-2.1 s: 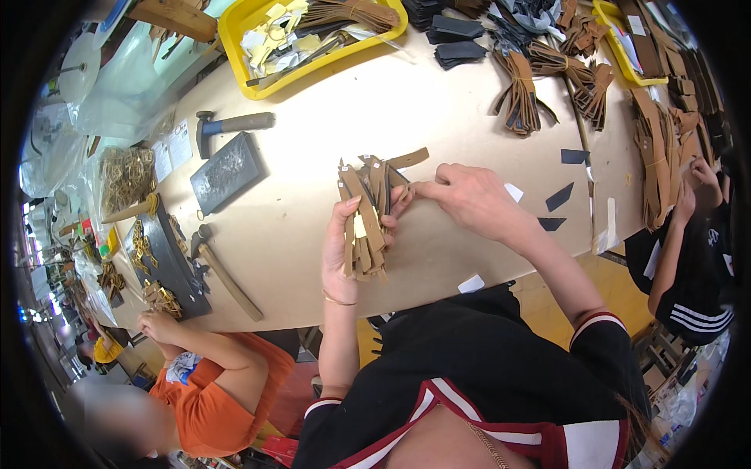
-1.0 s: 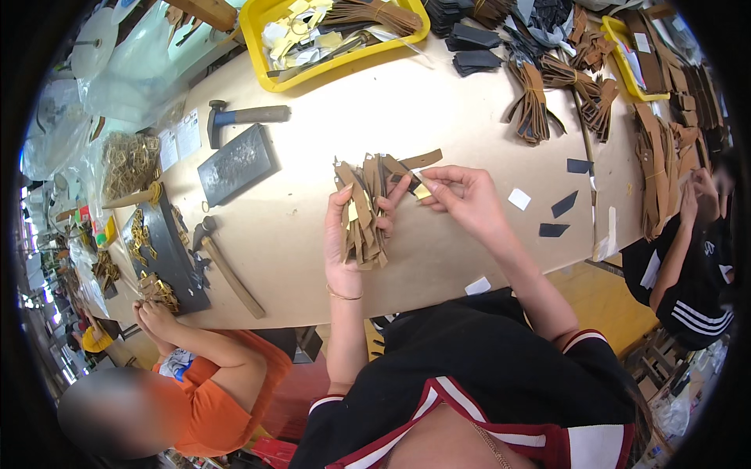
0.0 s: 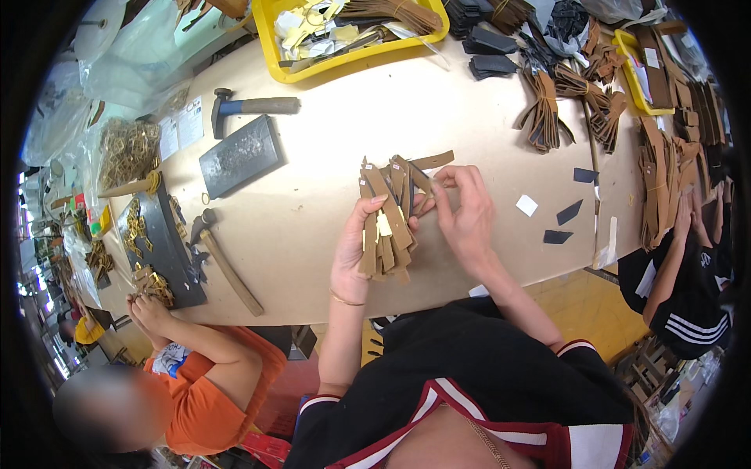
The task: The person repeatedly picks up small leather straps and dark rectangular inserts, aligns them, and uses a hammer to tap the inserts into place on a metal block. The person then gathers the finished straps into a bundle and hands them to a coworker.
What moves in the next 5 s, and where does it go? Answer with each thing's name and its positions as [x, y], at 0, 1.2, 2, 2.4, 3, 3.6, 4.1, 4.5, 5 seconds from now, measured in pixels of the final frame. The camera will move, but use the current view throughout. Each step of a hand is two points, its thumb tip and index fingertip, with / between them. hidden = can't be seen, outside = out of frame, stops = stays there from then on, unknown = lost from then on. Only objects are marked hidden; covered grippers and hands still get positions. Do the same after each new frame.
bundle of brown leather straps with yellow tabs: [385, 219] [348, 254] [339, 263] [341, 255] [335, 273] [368, 262] [390, 265] [384, 259] [350, 252]
brown leather strap with dark insert: [417, 176] [420, 162] [409, 162] [342, 250] [336, 242] [377, 230] [399, 237] [383, 227] hidden
brown leather strap: [432, 161] [432, 161] [409, 159] hidden hidden hidden hidden hidden hidden
small white paper scrap: [478, 291] [478, 291] [478, 291] [478, 291] [478, 291] [483, 287] [485, 284] [488, 281] [493, 276]
left hand: [379, 197]/[413, 192] [304, 268]/[338, 202] [295, 274]/[336, 208] [317, 269]/[333, 209] [304, 285]/[318, 226] [342, 270]/[358, 214] [377, 272]/[388, 224] [379, 256]/[365, 220] [352, 248]/[360, 214]
right hand: [447, 183]/[443, 169] [429, 187]/[444, 166] [415, 171]/[426, 150] [372, 266]/[364, 243] [464, 263]/[466, 244] [489, 290]/[491, 280] [447, 247]/[450, 223] [415, 251]/[417, 238] [391, 280]/[370, 270]

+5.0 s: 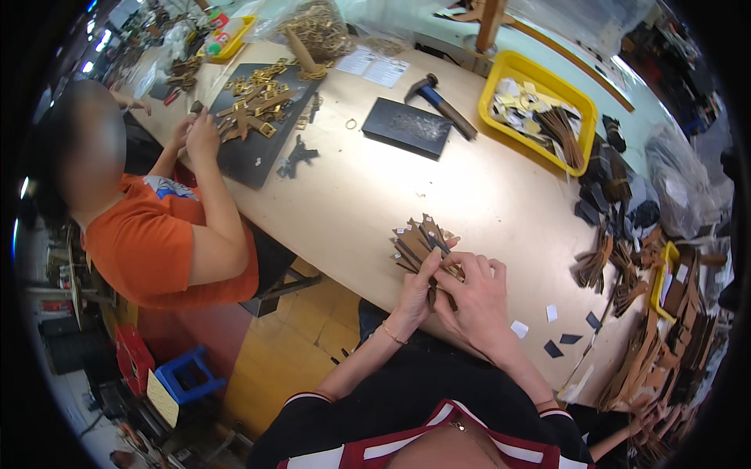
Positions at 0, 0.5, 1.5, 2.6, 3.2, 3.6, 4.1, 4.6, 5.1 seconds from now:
bundle of brown leather straps with yellow tabs: [427, 250] [377, 266] [359, 265] [285, 256] [161, 337] [154, 425] [159, 441] outside outside
rubber band: [351, 123] [351, 123] [351, 123] [343, 155] hidden hidden hidden [147, 464] outside
left hand: [431, 248]/[444, 235] [364, 251]/[377, 228] [378, 269]/[360, 230] [294, 263]/[288, 218] [161, 348]/[164, 315] [150, 426]/[150, 415] [152, 435]/[154, 433] [157, 467]/[156, 465] outside/[150, 467]
right hand: [443, 290]/[438, 270] [424, 307]/[420, 274] [395, 281]/[400, 285] [346, 151]/[357, 153] [131, 297]/[140, 305] [127, 393]/[132, 397] [138, 435]/[145, 437] [150, 458]/[151, 458] outside/[136, 467]

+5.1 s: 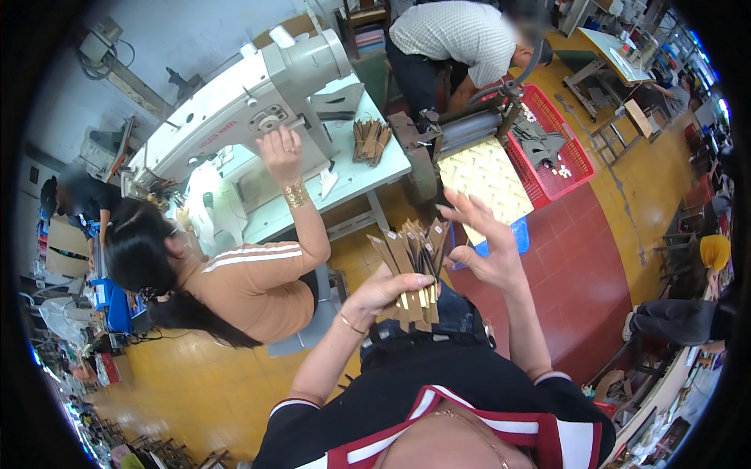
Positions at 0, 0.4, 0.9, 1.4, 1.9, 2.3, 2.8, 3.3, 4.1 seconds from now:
bundle of brown leather straps with yellow tabs: [413, 272] [397, 222] [381, 174] [349, 209] [330, 246] [350, 186] [345, 144] hidden hidden
rubber band: [447, 240] [431, 193] [414, 151] hidden hidden hidden hidden hidden hidden
tied bundle of plain brown leather straps: [371, 141] [371, 141] [371, 141] [370, 146] [362, 140] [403, 150] [537, 255] [480, 418] outside
left hand: [426, 280]/[437, 254] [438, 215]/[435, 182] [394, 175]/[390, 164] [360, 202]/[355, 194] [337, 239]/[335, 234] [359, 177]/[354, 179] [354, 145]/[353, 143] [494, 214]/[512, 195] [458, 438]/[469, 435]
right hand: [450, 257]/[453, 192] [407, 185]/[381, 166] [430, 179]/[435, 180] [358, 138]/[394, 149] [350, 158]/[389, 139] [388, 160]/[418, 149] [518, 256]/[532, 263] [480, 406]/[478, 401] outside

